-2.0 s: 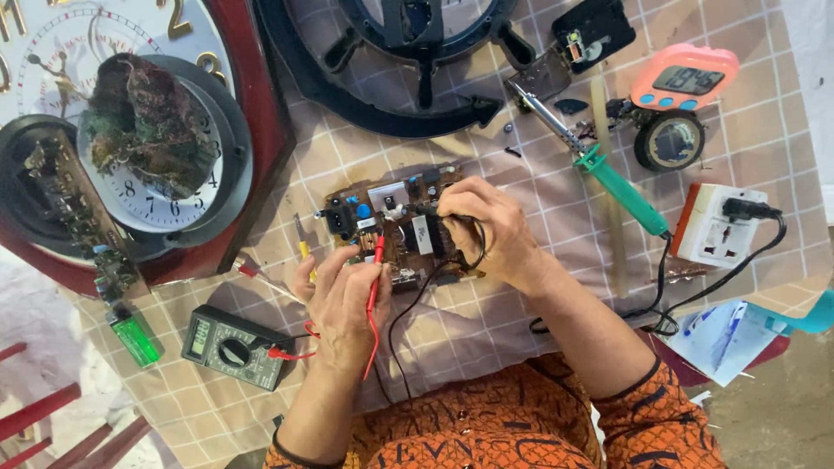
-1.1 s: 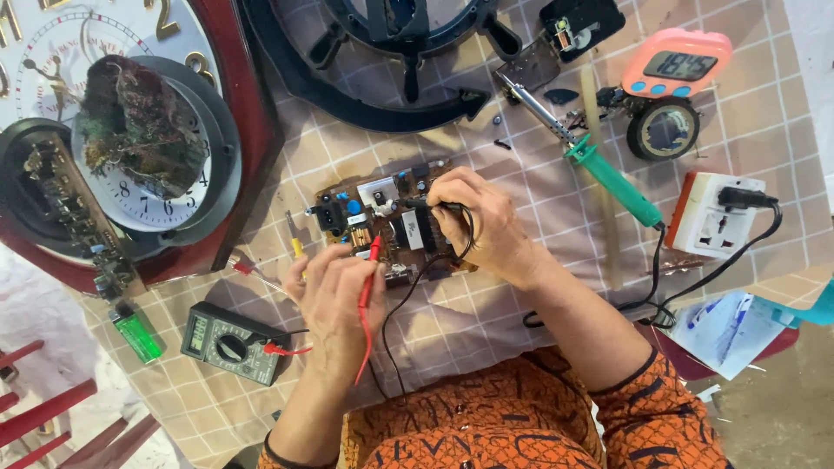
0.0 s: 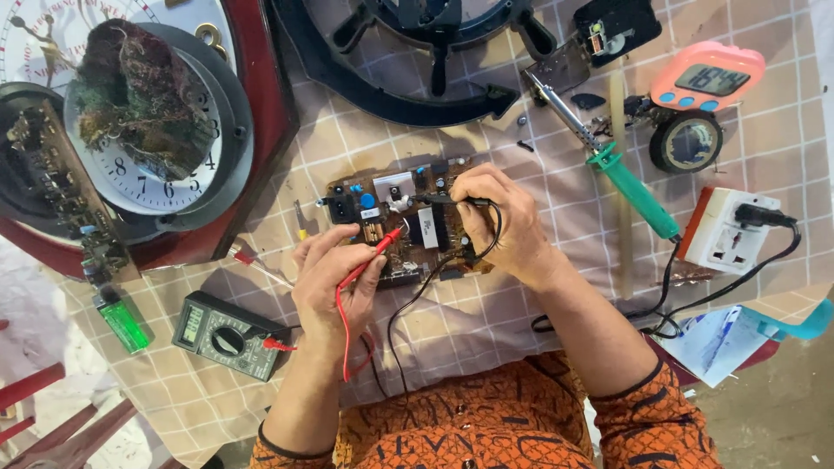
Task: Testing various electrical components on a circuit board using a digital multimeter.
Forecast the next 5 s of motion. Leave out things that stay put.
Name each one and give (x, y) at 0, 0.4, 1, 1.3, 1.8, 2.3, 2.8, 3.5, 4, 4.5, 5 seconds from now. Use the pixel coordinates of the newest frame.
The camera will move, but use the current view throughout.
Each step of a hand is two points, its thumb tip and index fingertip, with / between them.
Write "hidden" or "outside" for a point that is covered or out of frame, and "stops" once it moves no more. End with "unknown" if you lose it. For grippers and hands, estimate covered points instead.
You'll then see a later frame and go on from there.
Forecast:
black multimeter probe: (450, 199) (449, 200) (443, 204) (443, 205) (445, 204) (489, 206) (480, 199) (477, 199) (477, 198) (489, 190) (494, 189)
right hand: (459, 199)/(453, 199) (460, 201)/(452, 201) (453, 207)/(446, 207) (454, 209)/(447, 210) (454, 206)/(449, 208) (492, 199)/(491, 204) (488, 190)/(488, 196) (479, 188)/(478, 193) (479, 186)/(479, 191) stops

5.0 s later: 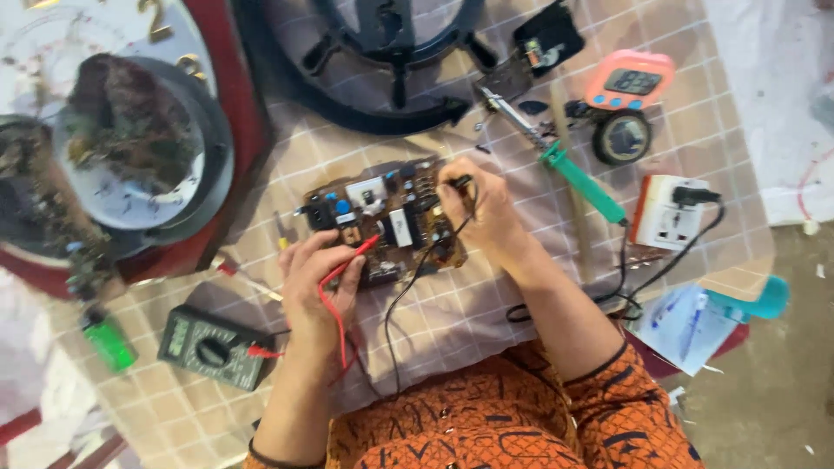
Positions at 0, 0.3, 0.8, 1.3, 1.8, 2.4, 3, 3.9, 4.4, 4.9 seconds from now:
black multimeter probe: (452, 184) (451, 188) (454, 227) (447, 229) (444, 227) (447, 225) (448, 224) (455, 227) (448, 230) (447, 230)
left hand: (360, 255)/(352, 255) (363, 259)/(353, 257) (359, 269)/(349, 266) (355, 261)/(349, 265) (356, 258)/(352, 260) (356, 258)/(352, 262) (358, 261)/(352, 264) (349, 267)/(345, 271) (356, 264)/(351, 269) (359, 262)/(354, 267)
right hand: (438, 183)/(440, 182) (445, 182)/(443, 183) (457, 225)/(454, 225) (455, 226)/(455, 228) (455, 224)/(456, 226) (455, 224)/(456, 223) (458, 218)/(458, 220) (466, 222)/(467, 226) (458, 224)/(458, 226) (454, 227)/(456, 228)

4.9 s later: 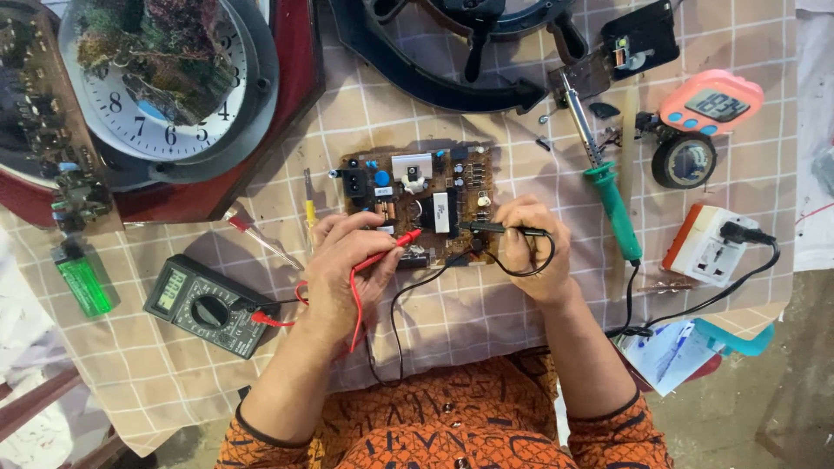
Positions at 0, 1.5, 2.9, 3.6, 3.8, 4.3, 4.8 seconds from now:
red multimeter probe: (397, 245) (396, 247) (377, 262) stops
left hand: (402, 246)/(396, 251) (400, 251)/(395, 254) (386, 262)/(379, 266) stops

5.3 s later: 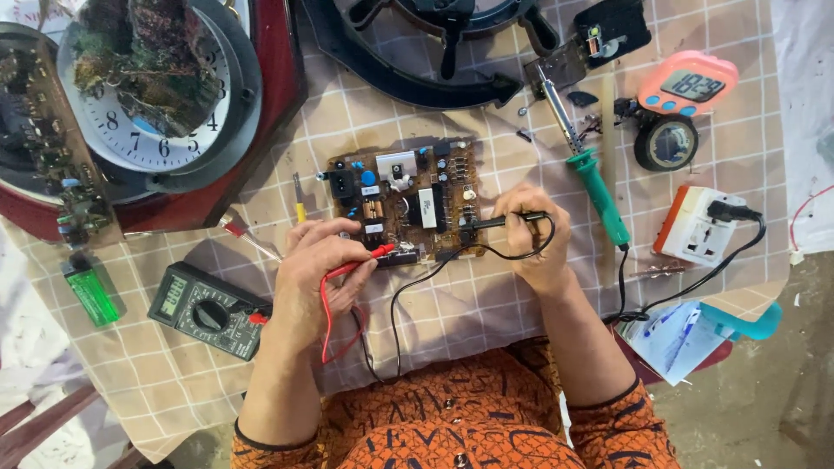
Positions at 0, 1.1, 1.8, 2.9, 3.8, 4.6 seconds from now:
red multimeter probe: (367, 258) (368, 256) (367, 256) (285, 315) (175, 320) (187, 306)
black multimeter probe: (503, 220) (500, 235) (482, 249) (498, 280) (212, 324) (198, 382)
left hand: (376, 260)/(370, 259) (374, 257)/(369, 256) (373, 255)/(367, 256) (283, 338)/(274, 337) (202, 325)/(162, 328) (202, 317)/(192, 315)
right hand: (510, 209)/(510, 218) (506, 234)/(511, 238) (485, 256)/(484, 251) (519, 257)/(500, 257) (262, 335)/(247, 323) (226, 385)/(233, 371)

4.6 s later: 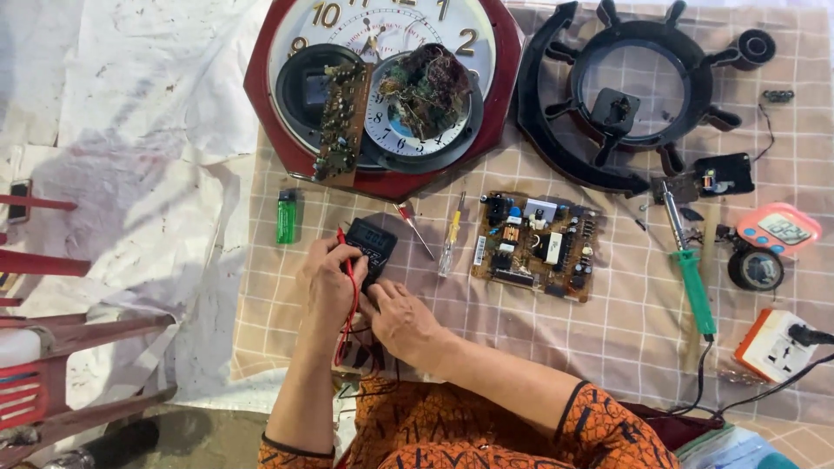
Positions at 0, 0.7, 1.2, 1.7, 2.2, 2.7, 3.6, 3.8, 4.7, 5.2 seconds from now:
red multimeter probe: (345, 253) (337, 248) (325, 239) (331, 238) (327, 244) stops
black multimeter probe: (366, 293) hidden hidden hidden (338, 273) stops
brown power supply circuit board: (538, 246) (538, 246) (538, 246) (538, 246) (538, 246) (537, 254) (543, 253) (547, 252) (585, 260) (587, 262)
yellow and clear tester screwdriver: (452, 232) (452, 232) (459, 212) (579, 203) (651, 220) (656, 237) (636, 238) (628, 239) (634, 239) (634, 229)
left hand: (365, 260)/(359, 256) (362, 258)/(359, 260) (350, 248)/(339, 232) (393, 257)/(395, 238) (493, 227)/(493, 204) (495, 239)/(498, 210) (501, 235)/(505, 211) (501, 234)/(505, 210) (676, 259)/(670, 236) (676, 246)/(669, 222)
right hand: (369, 311)/(373, 305) (355, 320)/(382, 293) (429, 273)/(431, 252) (592, 213)/(597, 194) (657, 213)/(667, 208) (672, 224)/(676, 223) (637, 228)/(643, 227) (626, 233)/(625, 230) (652, 242)/(636, 243) (652, 236)/(644, 233)

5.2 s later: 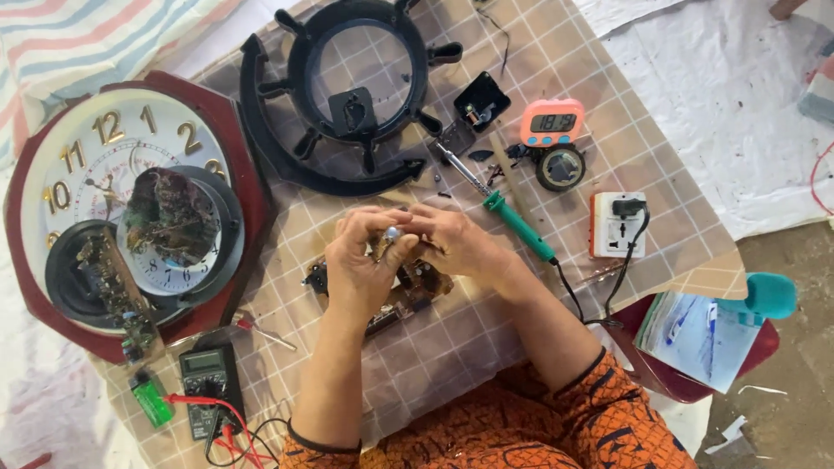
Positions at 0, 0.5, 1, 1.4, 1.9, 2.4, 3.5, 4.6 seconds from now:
yellow and clear tester screwdriver: (390, 238) (398, 234) (397, 236) (396, 234) (396, 239) (378, 243) (255, 299) (263, 294)
left hand: (421, 239)/(401, 222) (422, 240)/(406, 226) (425, 238)/(406, 223) (414, 240)/(401, 220) (417, 242)/(408, 223) (401, 243)/(399, 229) (261, 297)/(244, 295) (280, 284)/(256, 290)
right hand: (401, 240)/(402, 235) (401, 248)/(385, 210) (404, 245)/(392, 221) (406, 246)/(397, 231) (406, 249)/(402, 233) (408, 254)/(393, 230) (409, 222)/(400, 224) (405, 222)/(400, 226)

